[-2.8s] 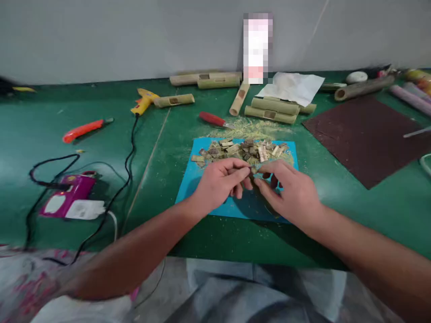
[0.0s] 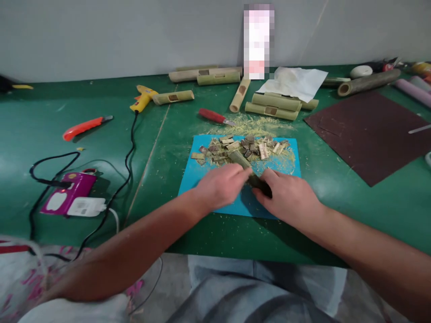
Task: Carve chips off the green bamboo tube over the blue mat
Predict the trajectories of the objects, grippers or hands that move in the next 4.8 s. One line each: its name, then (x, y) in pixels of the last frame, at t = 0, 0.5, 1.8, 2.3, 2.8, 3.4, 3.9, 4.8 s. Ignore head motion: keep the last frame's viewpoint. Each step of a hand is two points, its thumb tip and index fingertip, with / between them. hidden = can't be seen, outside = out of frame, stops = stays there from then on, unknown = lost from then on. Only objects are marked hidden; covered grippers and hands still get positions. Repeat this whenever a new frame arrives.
green bamboo tube: (251, 175) (251, 174) (262, 188) stops
left hand: (241, 171)/(245, 167) (243, 172)/(247, 169) (252, 173)/(254, 173) (254, 177)/(255, 172) (254, 176)/(259, 164) (253, 175)/(255, 176) (253, 177)/(256, 171) (249, 169)/(251, 166)
right hand: (258, 189)/(264, 186) (258, 188)/(266, 186) (265, 172)/(264, 174) (264, 170)/(261, 174) (260, 169)/(268, 180) (257, 178)/(260, 179) (261, 178)/(266, 187) (258, 173)/(264, 184)

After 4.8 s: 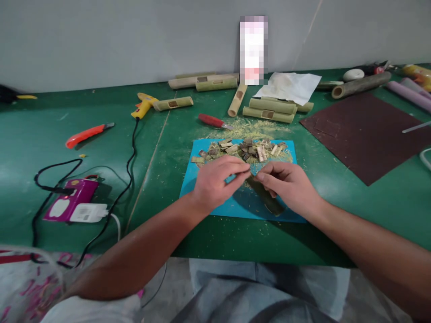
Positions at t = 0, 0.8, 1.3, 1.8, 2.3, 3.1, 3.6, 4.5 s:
green bamboo tube: (260, 190) (252, 181) stops
small worn sandpaper scrap: (251, 171) (239, 160) (233, 155) (235, 157) hidden hidden hidden hidden
left hand: (247, 172)/(249, 169) (239, 170)/(246, 167) (231, 153)/(232, 155) (233, 160)/(234, 157) (233, 162)/(238, 159) (235, 159)/(233, 161) (237, 160)/(236, 160) (242, 167)/(236, 171)
right hand: (256, 175)/(263, 186) (255, 189)/(261, 188) stops

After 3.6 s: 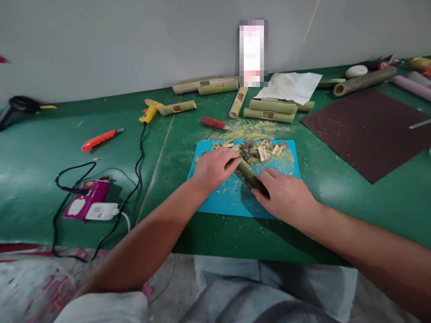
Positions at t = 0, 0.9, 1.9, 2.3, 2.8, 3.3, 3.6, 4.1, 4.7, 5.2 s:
left hand: (238, 160)/(237, 160) (243, 166)/(238, 170) (247, 170)/(242, 174) (242, 163)/(239, 168) (239, 163)/(238, 165) (246, 168)/(242, 171) (241, 163)/(236, 169) (240, 161)/(236, 168) (240, 163)/(237, 169) (245, 173)/(242, 175)

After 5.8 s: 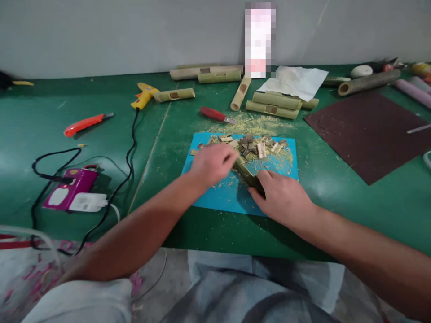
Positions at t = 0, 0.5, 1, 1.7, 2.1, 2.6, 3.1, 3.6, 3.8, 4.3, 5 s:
small worn sandpaper scrap: hidden hidden hidden (239, 163) (226, 148) (231, 150) (231, 150) hidden hidden hidden hidden
left hand: (239, 158)/(234, 164) (236, 154)/(232, 161) (234, 154)/(232, 159) (237, 163)/(241, 163) (227, 149)/(228, 149) (232, 150)/(231, 150) (230, 154)/(232, 149) (234, 158)/(235, 159) (245, 170)/(241, 171) (247, 169)/(241, 172) (247, 173)/(243, 176)

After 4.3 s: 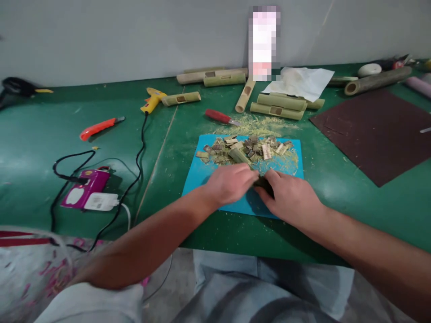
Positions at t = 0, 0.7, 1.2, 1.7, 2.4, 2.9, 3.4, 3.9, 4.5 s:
green bamboo tube: (255, 174) (253, 172) (253, 173) (251, 171) (251, 171) (253, 171) (253, 173) (254, 174) (260, 186)
small worn sandpaper scrap: hidden hidden hidden (233, 151) (232, 148) hidden hidden hidden (208, 134)
left hand: (251, 169)/(245, 173) (251, 173)/(247, 176) (246, 167)/(245, 168) (233, 151)/(234, 153) (233, 151)/(231, 151) (235, 153)/(237, 152) (246, 164)/(237, 170) (248, 167)/(242, 169) (208, 136)/(211, 132)
right hand: (259, 186)/(266, 185) (258, 187)/(265, 186) (258, 186)/(266, 185) (259, 185)/(265, 184) (259, 185)/(266, 184) (260, 185)/(264, 184) (259, 185)/(265, 184) (260, 185)/(265, 184) (308, 131)/(315, 122)

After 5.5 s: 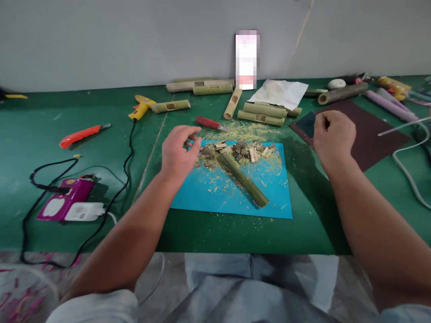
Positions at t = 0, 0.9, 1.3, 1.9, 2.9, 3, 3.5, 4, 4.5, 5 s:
dark teal-backed sandpaper piece: (307, 125) (248, 166) (246, 167) (246, 170) (244, 171) (244, 171) (244, 169) (244, 172) (247, 175) (247, 171)
left hand: (199, 140)/(202, 133) (242, 174)/(247, 172) (244, 171)/(244, 173) (242, 173)/(239, 180) (238, 164)/(240, 166) (237, 165)/(238, 161) (246, 176)/(244, 167) (244, 176)/(246, 176) (247, 178)/(243, 185) (244, 175)/(241, 181)
right hand: (320, 119)/(312, 126) (248, 164)/(251, 170) (250, 170)/(249, 167) (249, 172)/(251, 175) (249, 175)/(254, 178) (248, 175)/(253, 178) (248, 173)/(253, 176) (248, 175)/(247, 171) (247, 178)/(251, 179) (253, 169)/(261, 177)

